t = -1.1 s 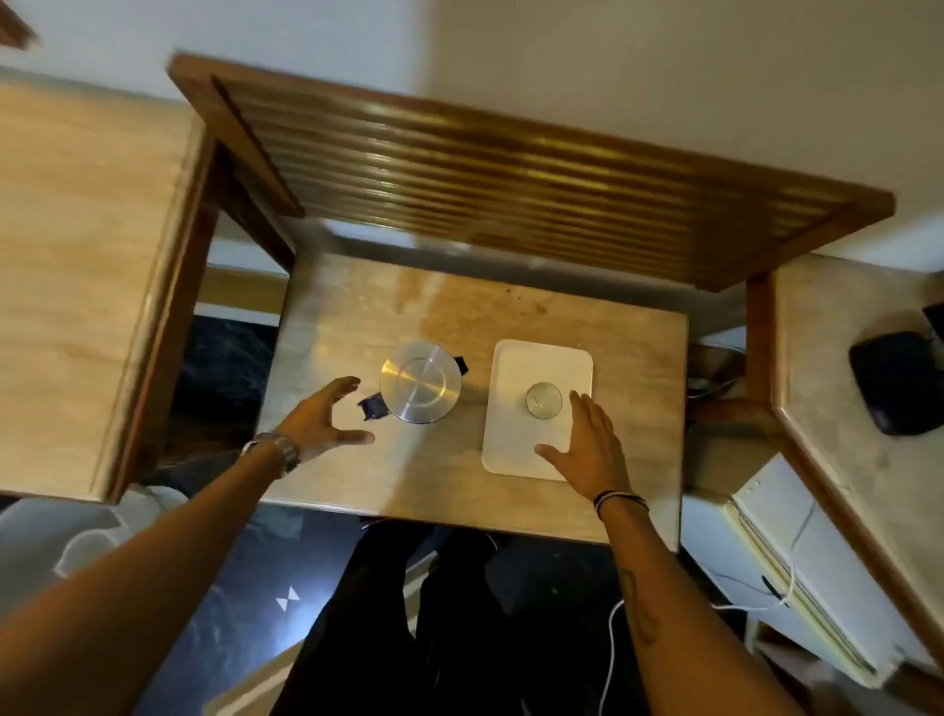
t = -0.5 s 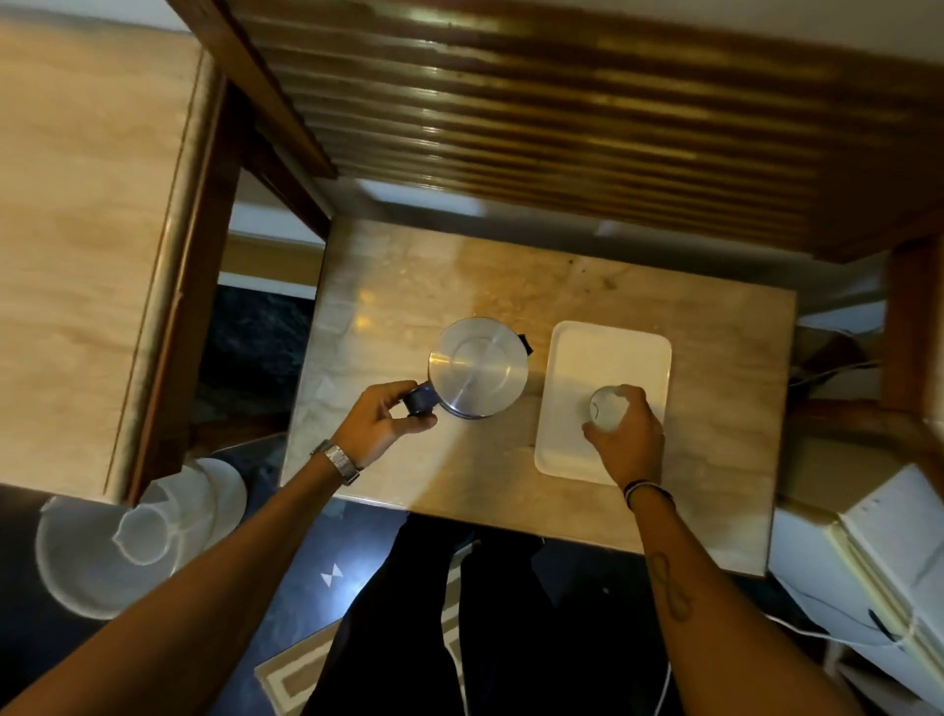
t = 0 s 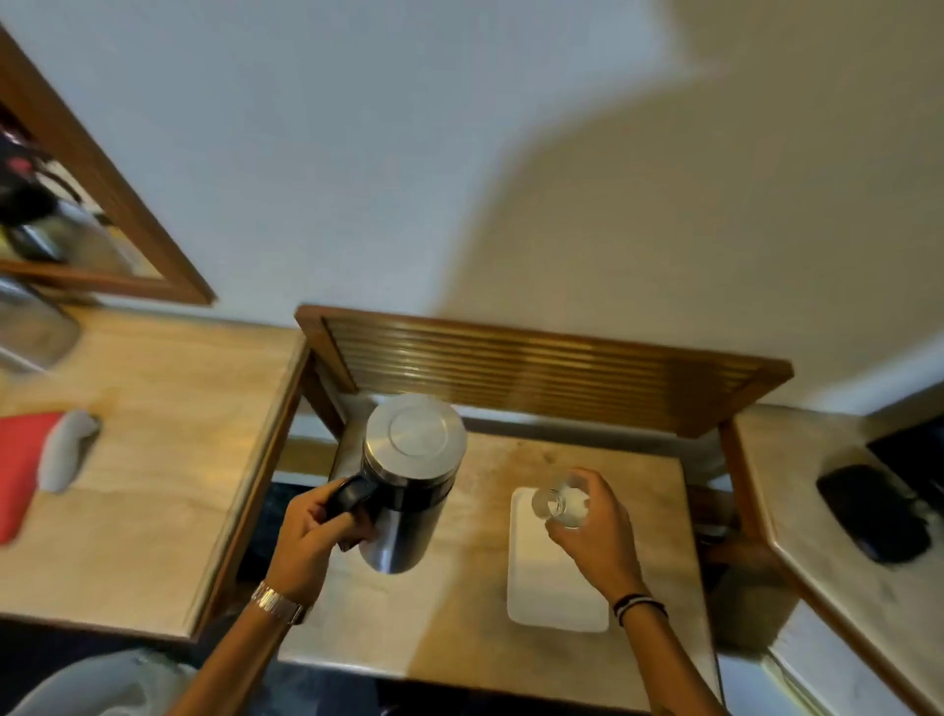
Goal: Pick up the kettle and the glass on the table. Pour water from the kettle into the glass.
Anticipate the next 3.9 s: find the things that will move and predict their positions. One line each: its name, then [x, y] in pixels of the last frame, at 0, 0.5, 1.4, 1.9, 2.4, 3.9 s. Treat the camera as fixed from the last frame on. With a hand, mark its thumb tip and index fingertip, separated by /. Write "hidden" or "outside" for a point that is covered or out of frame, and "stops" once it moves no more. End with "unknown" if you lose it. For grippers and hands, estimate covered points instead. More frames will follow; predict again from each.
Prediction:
steel kettle with blue handle: [407, 484] [427, 209] hidden hidden hidden hidden
clear drinking glass: [561, 503] [765, 187] hidden hidden hidden outside
left hand: [355, 516]/[370, 514] outside unknown
right hand: [547, 522]/[563, 473] [740, 205]/[789, 86] unknown

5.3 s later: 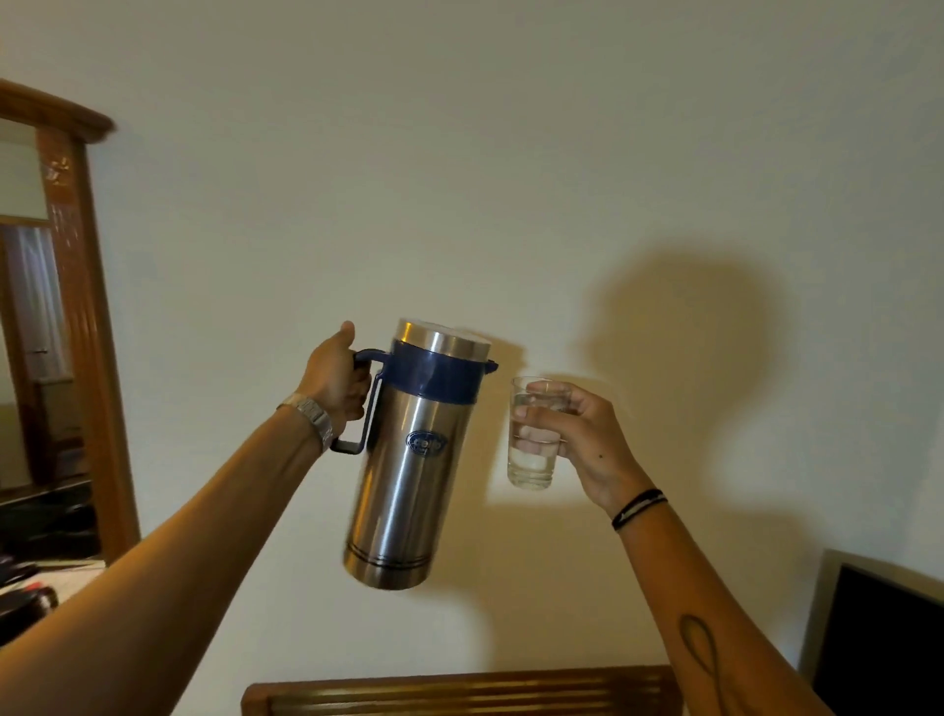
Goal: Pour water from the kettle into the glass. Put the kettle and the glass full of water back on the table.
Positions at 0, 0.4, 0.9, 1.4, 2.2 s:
steel kettle with blue handle: [417, 453] [409, 442] [408, 483] [392, 678] outside
clear drinking glass: [535, 433] [558, 426] [560, 463] [535, 669] outside
left hand: [347, 327]/[348, 367] [314, 346]/[326, 384] [327, 402]/[342, 439] [318, 637]/[323, 662] outside
right hand: [517, 422]/[525, 396] [546, 413]/[552, 391] [544, 466]/[550, 432] [525, 685]/[537, 634] outside

